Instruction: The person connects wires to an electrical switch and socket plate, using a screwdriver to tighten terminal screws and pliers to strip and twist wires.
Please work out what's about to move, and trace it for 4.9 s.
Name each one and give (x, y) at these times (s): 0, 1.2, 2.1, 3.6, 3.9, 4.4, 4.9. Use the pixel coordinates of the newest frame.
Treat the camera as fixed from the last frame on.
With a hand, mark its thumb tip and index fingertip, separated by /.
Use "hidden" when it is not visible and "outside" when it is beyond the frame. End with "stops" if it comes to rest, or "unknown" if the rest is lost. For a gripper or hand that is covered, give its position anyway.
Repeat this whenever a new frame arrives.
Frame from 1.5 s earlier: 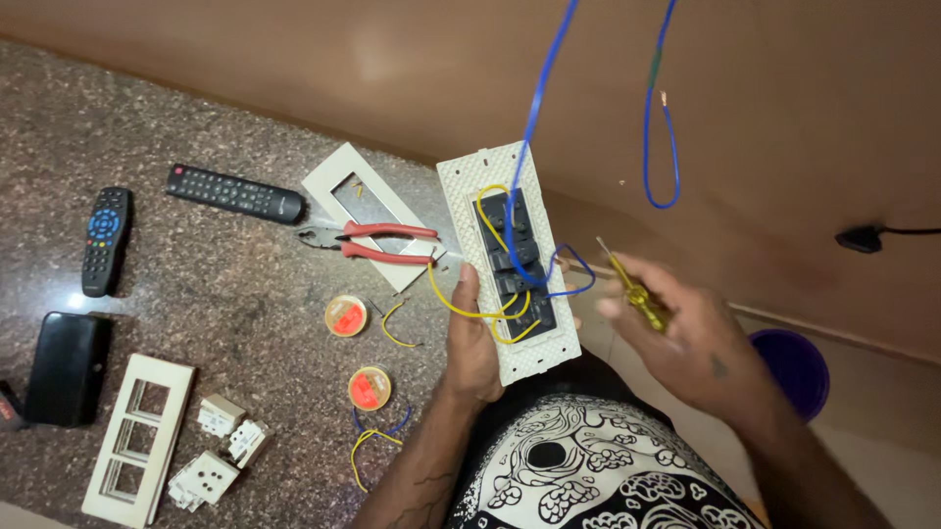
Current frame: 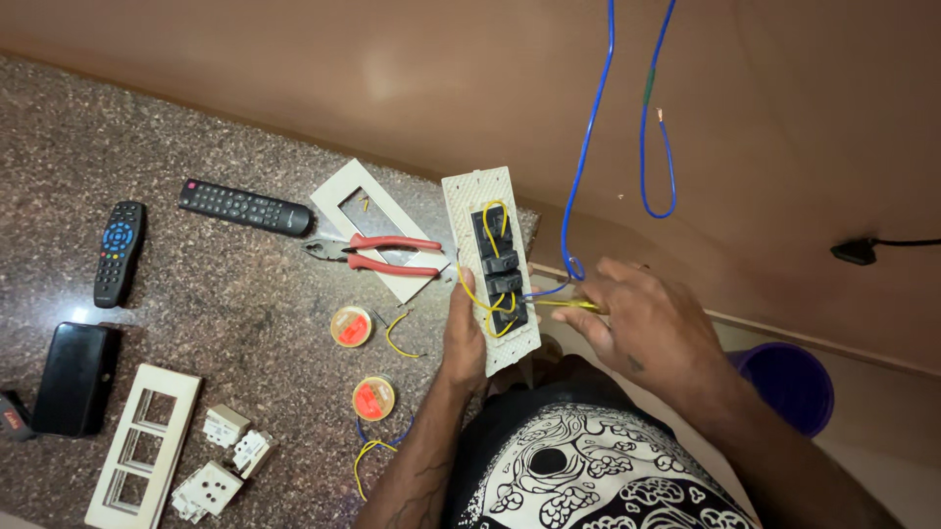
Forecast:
yellow tester screwdriver: (582, 306) (571, 306) (587, 312) (566, 298) (573, 301) (564, 306) (553, 302)
long blue wire: (588, 132) (590, 126) (591, 124) (589, 104) (596, 105) (581, 104) (605, 104)
left hand: (460, 275)/(510, 265) (470, 271)/(522, 271) (471, 278)/(512, 262) (461, 259)/(502, 252) (466, 264)/(504, 255) (460, 265)/(498, 251) (472, 265)/(500, 239)
right hand: (560, 317)/(585, 305) (565, 317)/(603, 315) (566, 325)/(594, 310) (551, 311)/(566, 293) (552, 309)/(574, 302) (554, 322)/(564, 303) (557, 325)/(571, 308)

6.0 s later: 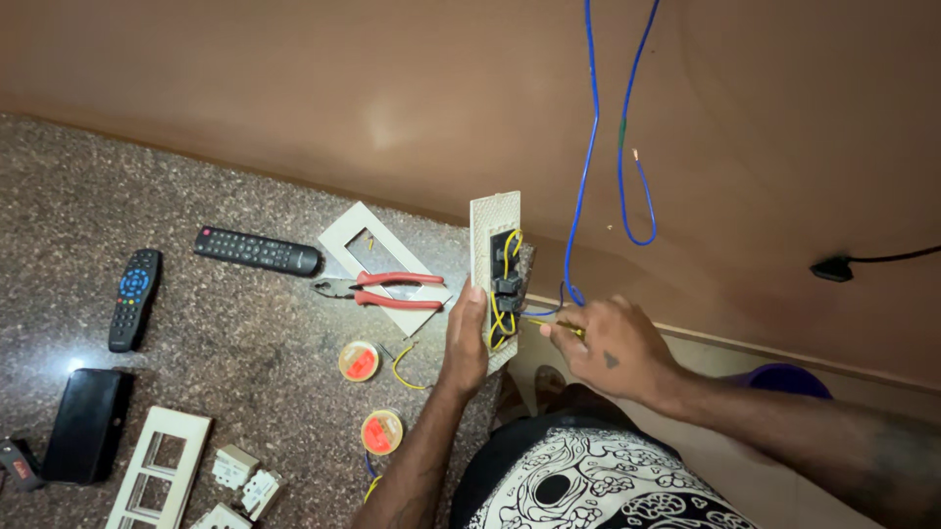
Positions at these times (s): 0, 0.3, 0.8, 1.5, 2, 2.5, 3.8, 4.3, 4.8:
white switch and socket plate with jumper wires: (500, 284) (501, 280) (504, 283) (502, 296) (501, 287) (500, 298) (519, 354) (524, 353) (527, 355)
yellow tester screwdriver: (569, 329) (539, 320) (544, 326) (542, 332) (544, 321) (543, 330) (627, 325) (589, 318) (585, 321)
long blue wire: (591, 147) (582, 144) (590, 136) (574, 127) (576, 134) (569, 140) (525, 146) (556, 148) (568, 149)
left hand: (475, 290)/(503, 269) (475, 284)/(504, 274) (477, 287)/(507, 275) (474, 293)/(511, 287) (472, 280)/(519, 283) (473, 292)/(522, 298) (445, 297)/(541, 309) (456, 296)/(546, 304) (464, 291)/(549, 302)
right hand: (546, 330)/(556, 332) (554, 343)/(556, 318) (549, 339)/(564, 329) (552, 357)/(555, 333) (562, 340)/(570, 319) (555, 341)/(570, 342) (605, 327)/(616, 329) (569, 324)/(578, 308) (574, 330)/(566, 310)

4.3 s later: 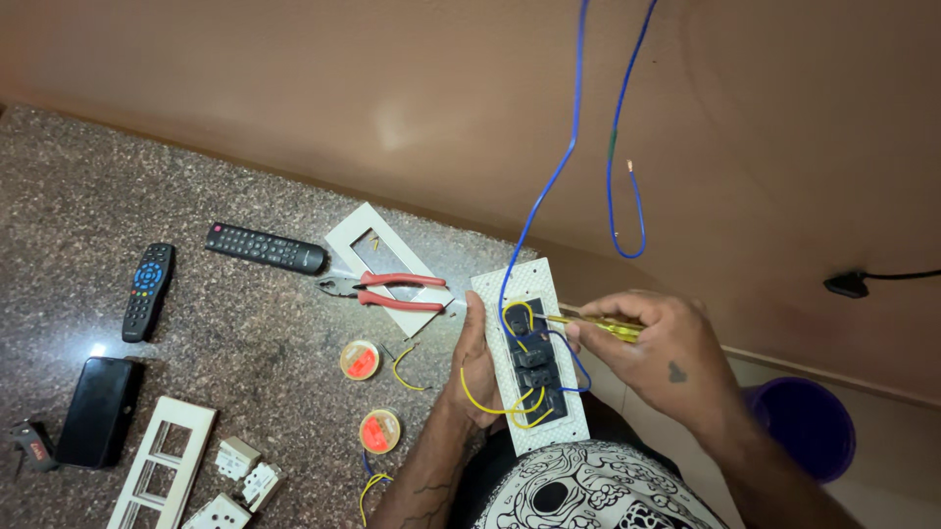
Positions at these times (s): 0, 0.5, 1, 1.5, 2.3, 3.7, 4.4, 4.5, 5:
white switch and socket plate with jumper wires: (529, 357) (532, 359) (533, 361) (536, 363) (520, 350) (504, 345) (510, 353) stops
yellow tester screwdriver: (594, 325) (590, 327) (588, 326) (592, 330) (639, 306) (590, 355) (649, 396) stops
long blue wire: (568, 156) (579, 157) (574, 169) (576, 171) (536, 143) (756, 189) (670, 173) stops
left hand: (464, 298)/(553, 310) (472, 294)/(555, 307) (476, 297)/(561, 319) (480, 299)/(564, 321) (449, 282)/(540, 294) (414, 281)/(519, 285) (419, 291)/(521, 293) (420, 289)/(519, 289) (416, 289)/(515, 284)
right hand: (573, 330)/(584, 314) (579, 336)/(571, 315) (582, 334)/(586, 325) (581, 335)/(580, 318) (600, 324)/(605, 310) (573, 352)/(539, 310) (598, 374)/(560, 356) (609, 396)/(552, 364) (597, 416)/(565, 388)

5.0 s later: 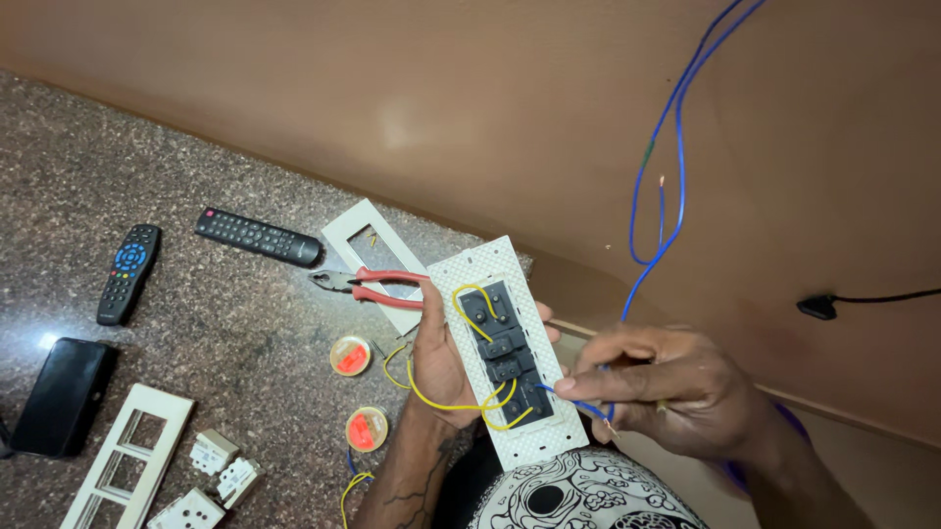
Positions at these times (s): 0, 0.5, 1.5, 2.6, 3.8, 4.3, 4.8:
yellow tester screwdriver: (659, 404) (620, 344) (580, 379) (632, 400) (593, 331) (596, 325) (604, 333)
long blue wire: (682, 184) (694, 175) (740, 183) (718, 182) stops
left hand: (418, 284)/(519, 285) (427, 283)/(532, 290) (435, 287)/(560, 285) (425, 294)/(552, 287) (439, 296)/(559, 290) (459, 294)/(561, 295) (457, 300)/(561, 297)
right hand: (601, 420)/(569, 391) (574, 346)/(559, 312) (574, 371)/(556, 314) (637, 436)/(650, 379) (581, 339)/(577, 311) (582, 350)/(581, 301) (589, 344)/(598, 323)

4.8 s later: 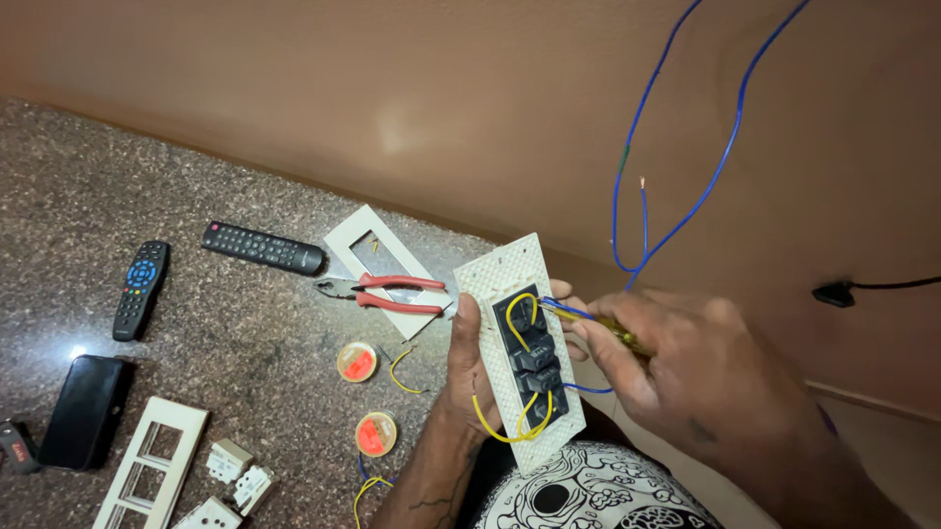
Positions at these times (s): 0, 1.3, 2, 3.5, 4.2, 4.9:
yellow tester screwdriver: (603, 328) (583, 332) (588, 333) (586, 344) (586, 358) (594, 326)
long blue wire: (719, 169) (733, 165) (735, 169) (715, 176) (680, 165) (681, 176)
left hand: (455, 300)/(560, 294) (447, 308)/(566, 288) (439, 301)/(564, 282) (458, 302)/(558, 302) (467, 301)/(555, 305) (447, 330)/(563, 304)
right hand: (588, 340)/(597, 319) (579, 339)/(576, 308) (580, 349)/(571, 315) (580, 334)/(575, 312) (578, 344)/(575, 318) (570, 340)/(565, 325)

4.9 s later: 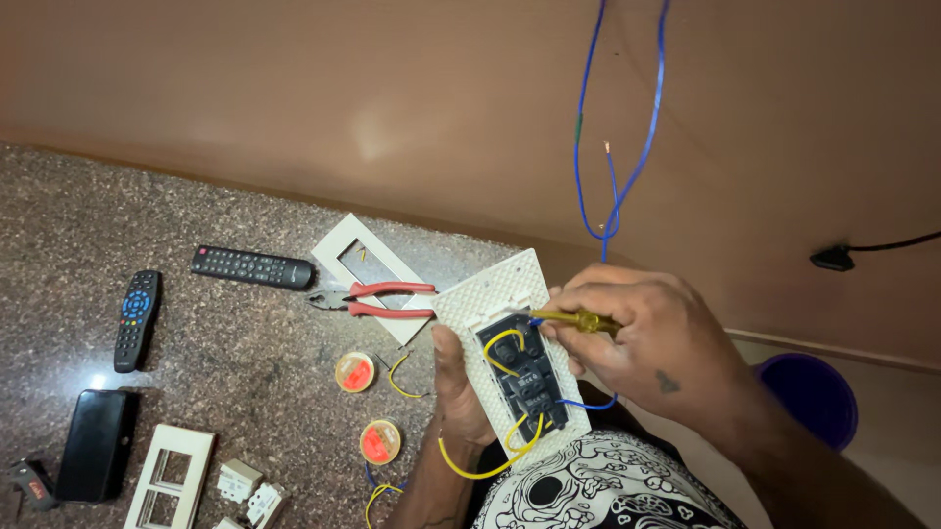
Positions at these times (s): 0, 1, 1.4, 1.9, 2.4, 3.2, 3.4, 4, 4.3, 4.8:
yellow tester screwdriver: (573, 319) (555, 327) (590, 324) (588, 320) (579, 318) (579, 329) (581, 324) (591, 329) (597, 329) (579, 319)
long blue wire: (644, 159) (642, 161) (616, 155) (608, 162) (609, 166) (604, 165) (611, 166) (609, 167) (612, 166) (603, 158)
left hand: (426, 337)/(543, 300) (450, 316)/(548, 306) (434, 302)/(540, 279) (423, 297)/(538, 276) (439, 299)/(542, 279) (451, 303)/(541, 281) (456, 307)/(544, 283) (474, 312)/(545, 285) (476, 314)/(546, 289) (462, 301)/(539, 279)
right hand: (550, 335)/(545, 321) (566, 315)/(558, 297) (579, 336)/(564, 301) (568, 332)/(571, 308) (566, 339)/(573, 320) (571, 359)/(579, 310) (569, 338)/(579, 311) (572, 347)/(577, 317) (576, 342)/(581, 320) (575, 336)/(594, 320)

